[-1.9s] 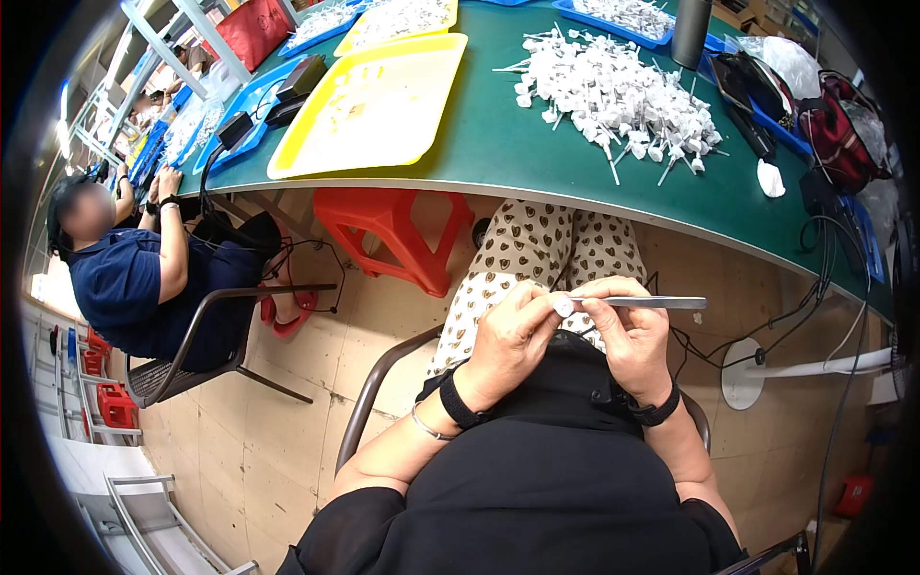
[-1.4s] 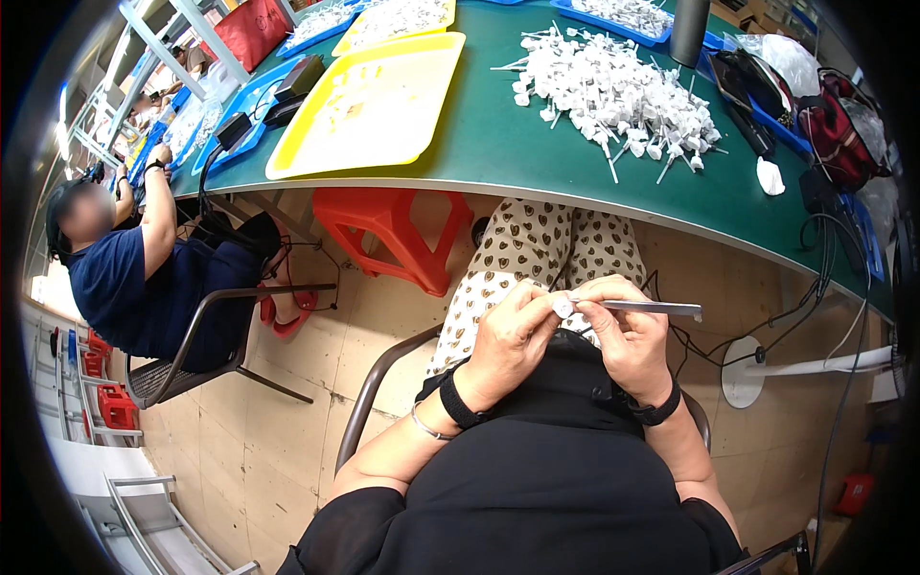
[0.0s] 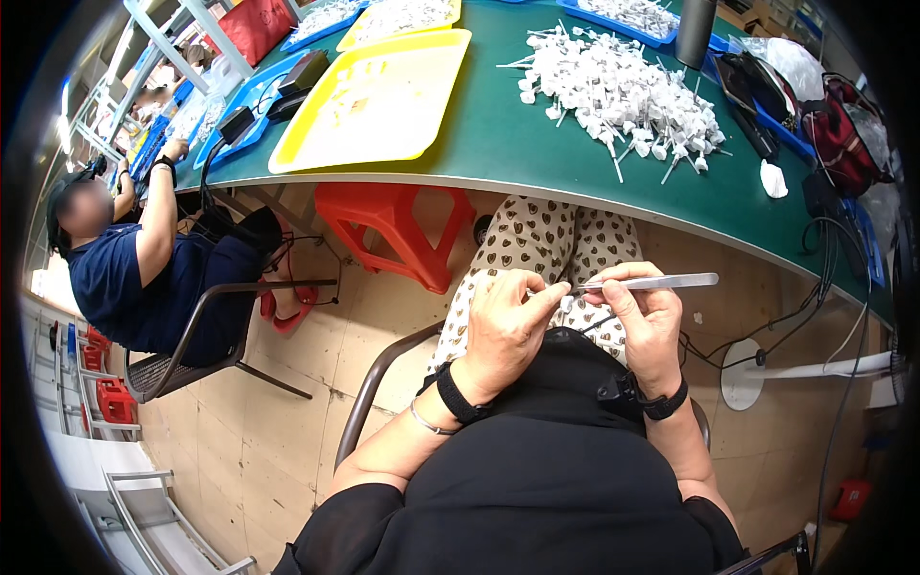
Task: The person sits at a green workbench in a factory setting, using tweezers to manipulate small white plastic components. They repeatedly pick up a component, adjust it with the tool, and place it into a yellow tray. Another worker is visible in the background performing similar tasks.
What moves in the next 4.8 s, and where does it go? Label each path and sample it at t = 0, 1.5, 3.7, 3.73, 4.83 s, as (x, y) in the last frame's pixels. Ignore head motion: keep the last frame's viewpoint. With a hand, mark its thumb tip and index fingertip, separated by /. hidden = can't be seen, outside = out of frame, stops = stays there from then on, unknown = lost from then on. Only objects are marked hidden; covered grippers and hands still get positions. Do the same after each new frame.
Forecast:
metal tweezers: (647, 283) (597, 324) (632, 320) (632, 320) (636, 293)
right hand: (606, 285)/(602, 274) (587, 310)/(569, 294) (579, 314)/(582, 294) (578, 313)/(582, 294) (587, 294)/(583, 295)

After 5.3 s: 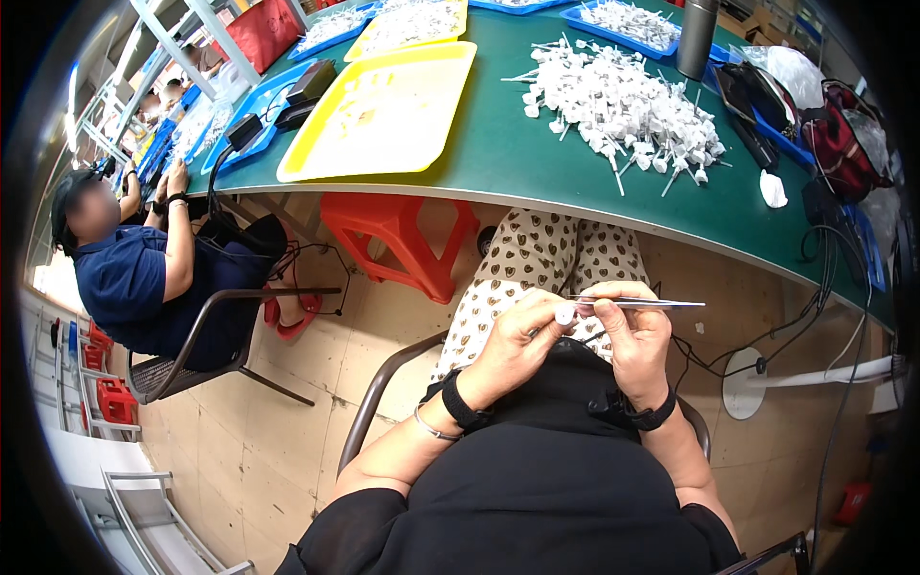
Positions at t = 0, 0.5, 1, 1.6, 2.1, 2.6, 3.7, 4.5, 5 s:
metal tweezers: (637, 302) (625, 312) (655, 301) (666, 296) (670, 272) (645, 286) (643, 303) stops
white plastic component: (565, 313) (565, 324) (545, 272) hidden hidden hidden hidden hidden hidden
white plastic component: hidden hidden hidden hidden (598, 240) (567, 292) (573, 311) stops
left hand: (570, 318)/(577, 313) (569, 326)/(583, 312) (555, 286)/(570, 273) (563, 120)/(547, 110) (573, 239)/(579, 233) (567, 302)/(567, 292) (569, 319)/(576, 303) stops
right hand: (595, 303)/(593, 294) (581, 309)/(586, 290) (614, 292)/(618, 274) (622, 286)/(622, 269) (670, 268)/(646, 253) (624, 286)/(606, 273) (594, 302)/(591, 297) (600, 302)/(597, 297) (592, 306)/(590, 303)

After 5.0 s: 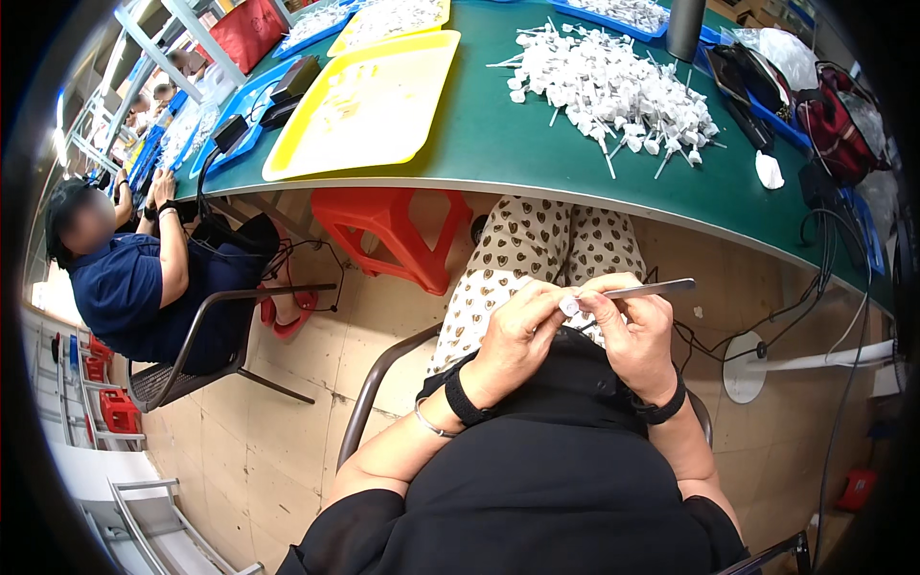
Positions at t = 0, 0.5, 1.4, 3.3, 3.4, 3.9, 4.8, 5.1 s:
metal tweezers: (637, 290) (642, 289) (641, 287) (637, 292) (637, 292) (636, 293) (623, 304) (634, 291)

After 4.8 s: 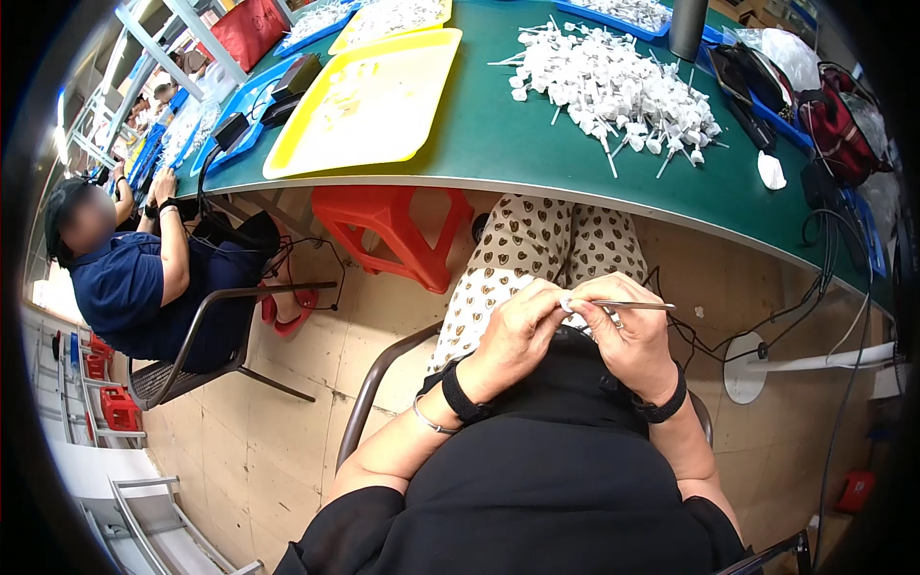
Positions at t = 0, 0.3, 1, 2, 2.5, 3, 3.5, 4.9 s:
metal tweezers: (625, 303) (636, 291) (640, 287) (638, 294) (649, 305) (647, 288) (643, 284) (655, 284)
white plastic component: (568, 302) (567, 297) (569, 300) (568, 300) (562, 294) (568, 295) (566, 294) (505, 215)
left hand: (565, 309)/(573, 296) (563, 304)/(570, 292) (564, 307)/(573, 295) (565, 308)/(573, 296) (563, 305)/(574, 286) (548, 304)/(571, 276) (550, 299)/(565, 278) (510, 221)/(516, 203)
right hand: (581, 298)/(582, 294) (586, 293)/(583, 285) (592, 290)/(586, 287) (587, 294)/(585, 287) (600, 293)/(603, 280) (605, 284)/(605, 267) (603, 282)/(597, 272) (617, 280)/(611, 269)

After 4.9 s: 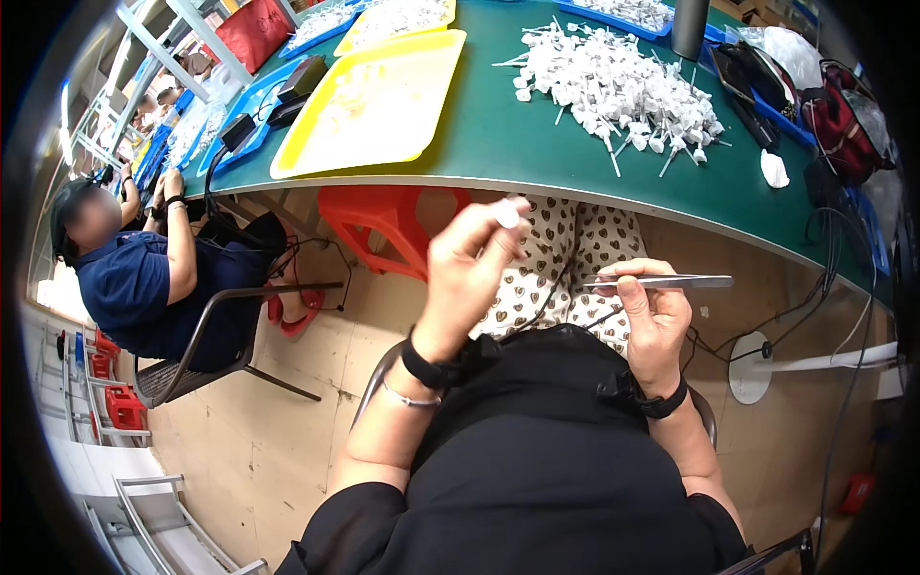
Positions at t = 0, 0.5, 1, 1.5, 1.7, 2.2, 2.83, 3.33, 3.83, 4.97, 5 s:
metal tweezers: (657, 282) (663, 279) (678, 270) (672, 258) (654, 272) (650, 288) (650, 290) (651, 286) (650, 285) (643, 301) (643, 296)
white plastic component: hidden hidden hidden (561, 207) (557, 258) (570, 288) stops
left hand: (513, 221)/(518, 203) (536, 91)/(537, 70) (580, 91)/(573, 88) (567, 235)/(563, 201) (559, 273)/(563, 255) (571, 297)/(571, 284) (573, 302)/(573, 288) (571, 303)/(572, 289) (571, 304)/(573, 290) (564, 307)/(570, 291) (564, 307)/(570, 291)
right hand: (619, 279)/(613, 267) (629, 276)/(624, 262) (652, 263)/(641, 253) (649, 260)/(640, 240) (623, 277)/(617, 254) (598, 291)/(597, 276) (597, 286)/(593, 280) (600, 286)/(598, 279) (600, 286)/(597, 280) (585, 295)/(585, 287) (588, 293)/(588, 285)

